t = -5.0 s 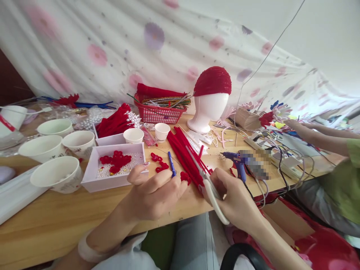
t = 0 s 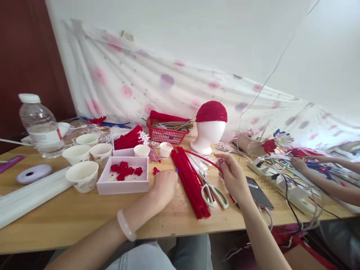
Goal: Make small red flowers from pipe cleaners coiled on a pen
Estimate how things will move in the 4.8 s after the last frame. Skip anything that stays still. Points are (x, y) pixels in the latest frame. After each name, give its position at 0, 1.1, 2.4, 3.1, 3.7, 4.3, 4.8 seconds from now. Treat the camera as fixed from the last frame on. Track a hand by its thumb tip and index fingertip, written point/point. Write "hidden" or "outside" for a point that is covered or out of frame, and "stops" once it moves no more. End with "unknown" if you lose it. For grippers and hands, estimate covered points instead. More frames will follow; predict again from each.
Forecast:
blue pen: (177, 171) (173, 183) (175, 179) (181, 198) (178, 175) (169, 191) (173, 194)
red pipe cleaner: (204, 159) (167, 184) (173, 184) (181, 198) (176, 177) (165, 193) (166, 200)
left hand: (179, 183)/(175, 176) (171, 194)/(171, 192) (176, 183)/(177, 176) (181, 203)/(181, 199) (177, 182)/(182, 171) (167, 199)/(168, 193) (171, 204)/(170, 192)
right hand: (220, 160)/(215, 157) (183, 158)/(194, 169) (181, 196)/(184, 206) (182, 187)/(184, 194) (178, 177)/(179, 189) (172, 189)/(168, 210) (182, 190)/(165, 213)

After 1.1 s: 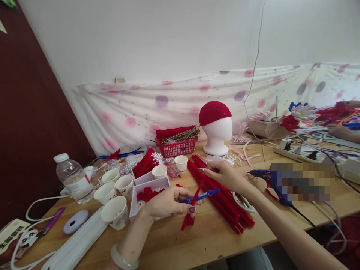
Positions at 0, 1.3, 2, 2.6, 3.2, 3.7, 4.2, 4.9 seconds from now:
blue pen: (200, 197) (200, 191) (213, 212) (202, 187) (198, 207) (203, 210) (204, 203) (208, 208)
red pipe cleaner: (194, 200) (200, 197) (213, 211) (200, 190) (194, 210) (198, 218) (201, 208) (205, 211)
left hand: (201, 210)/(200, 207) (202, 196)/(201, 188) (215, 218)/(213, 213) (202, 195)/(204, 183) (199, 217)/(198, 209) (204, 221)/(199, 208) (213, 209)/(205, 203) (213, 219)/(214, 206)
right hand: (201, 168)/(215, 175) (212, 208)/(219, 220) (209, 200)/(215, 206) (202, 190)/(208, 202) (200, 204)/(204, 228) (211, 202)/(202, 233) (208, 200)/(194, 229) (215, 197)/(206, 230)

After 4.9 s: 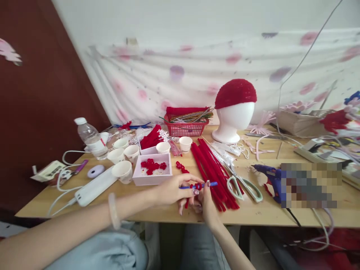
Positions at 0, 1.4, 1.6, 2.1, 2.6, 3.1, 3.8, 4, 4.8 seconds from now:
blue pen: (199, 186) (198, 176) (201, 161) (187, 170) (183, 179) (183, 187) (194, 190) (195, 187) (182, 178)
red pipe cleaner: (195, 187) (193, 177) (195, 165) (190, 171) (186, 179) (187, 186) (194, 189) (195, 187) (183, 177)
left hand: (200, 195)/(205, 186) (197, 181)/(193, 176) (198, 170)/(195, 164) (190, 173)/(193, 167) (187, 184)/(187, 172) (187, 190)/(186, 185) (194, 193)/(192, 188) (193, 190)/(191, 186) (182, 183)/(181, 172)

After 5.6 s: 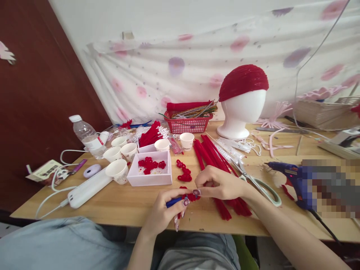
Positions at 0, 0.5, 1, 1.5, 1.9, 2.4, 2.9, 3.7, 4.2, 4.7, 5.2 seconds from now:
blue pen: (183, 198) (186, 181) (185, 176) (187, 174) (186, 178) (183, 179) (182, 177) (180, 181) (181, 182) (179, 179) (178, 181)
red pipe cleaner: (191, 197) (187, 179) (185, 176) (189, 173) (188, 176) (186, 177) (184, 176) (183, 180) (184, 181) (182, 177) (181, 179)
left hand: (189, 198)/(193, 191) (185, 183)/(185, 176) (187, 179)/(184, 172) (189, 178)/(184, 177) (189, 181)/(184, 176) (186, 180)/(179, 180) (181, 177)/(178, 178) (183, 181)/(181, 179) (184, 183)/(185, 176) (180, 180)/(180, 174) (183, 182)/(181, 177)
right hand: (195, 192)/(210, 196) (188, 168)/(200, 177) (187, 163)/(197, 180) (190, 161)/(197, 179) (189, 161)/(194, 183) (188, 161)/(191, 188) (187, 165)/(189, 186) (187, 167)/(190, 191) (188, 168)/(190, 191) (187, 171)/(192, 188) (183, 175)/(192, 193)

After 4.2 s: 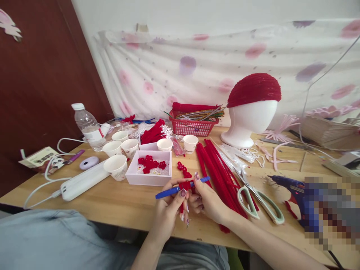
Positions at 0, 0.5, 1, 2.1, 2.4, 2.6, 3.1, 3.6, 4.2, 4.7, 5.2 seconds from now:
blue pen: (183, 187) (181, 184) (179, 186) (184, 196) (187, 189) (185, 189) (186, 189) (188, 193) (190, 190) (185, 195) (188, 196)
red pipe cleaner: (186, 186) (185, 182) (183, 184) (190, 193) (192, 186) (189, 187) (190, 185) (194, 188) (198, 178) (200, 170) (208, 163)
left hand: (187, 189)/(187, 181) (183, 186)/(182, 178) (186, 188)/(183, 182) (191, 198)/(187, 180) (182, 199)/(183, 186) (179, 196)/(185, 186) (182, 198)/(186, 189) (187, 200)/(186, 192) (187, 200)/(188, 189) (181, 205)/(182, 199) (182, 198)/(182, 212)
right hand: (192, 173)/(191, 198) (192, 176)/(193, 195) (186, 180)/(192, 200) (183, 200)/(187, 209) (184, 192)/(183, 202) (183, 192)/(185, 202) (186, 189)/(194, 200) (198, 179)/(201, 202) (191, 183)/(201, 192) (194, 171)/(204, 181) (206, 161)/(214, 178)

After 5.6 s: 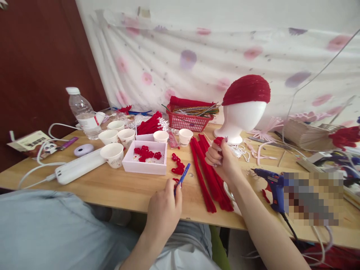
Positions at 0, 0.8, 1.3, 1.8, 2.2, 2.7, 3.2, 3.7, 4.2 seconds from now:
blue pen: (182, 179) (191, 193) stops
red pipe cleaner: (219, 142) (192, 174) (184, 184) (184, 181) (187, 183) (188, 188) (185, 187) (181, 182) (182, 183)
left hand: (177, 186)/(178, 190) (194, 193)/(189, 166) (190, 188)/(186, 183) (182, 180)/(178, 179) (184, 177)/(181, 178) (186, 179)/(182, 183) (184, 176)/(178, 182) (181, 176)/(175, 179) (179, 176)/(173, 178)
right hand: (222, 136)/(218, 155) (196, 167)/(201, 187) (187, 184)/(194, 196) (199, 157)/(186, 175) (189, 178)/(185, 179) (185, 182)/(188, 179) (188, 186)/(182, 193) (182, 183)/(184, 183) (181, 180)/(181, 181)

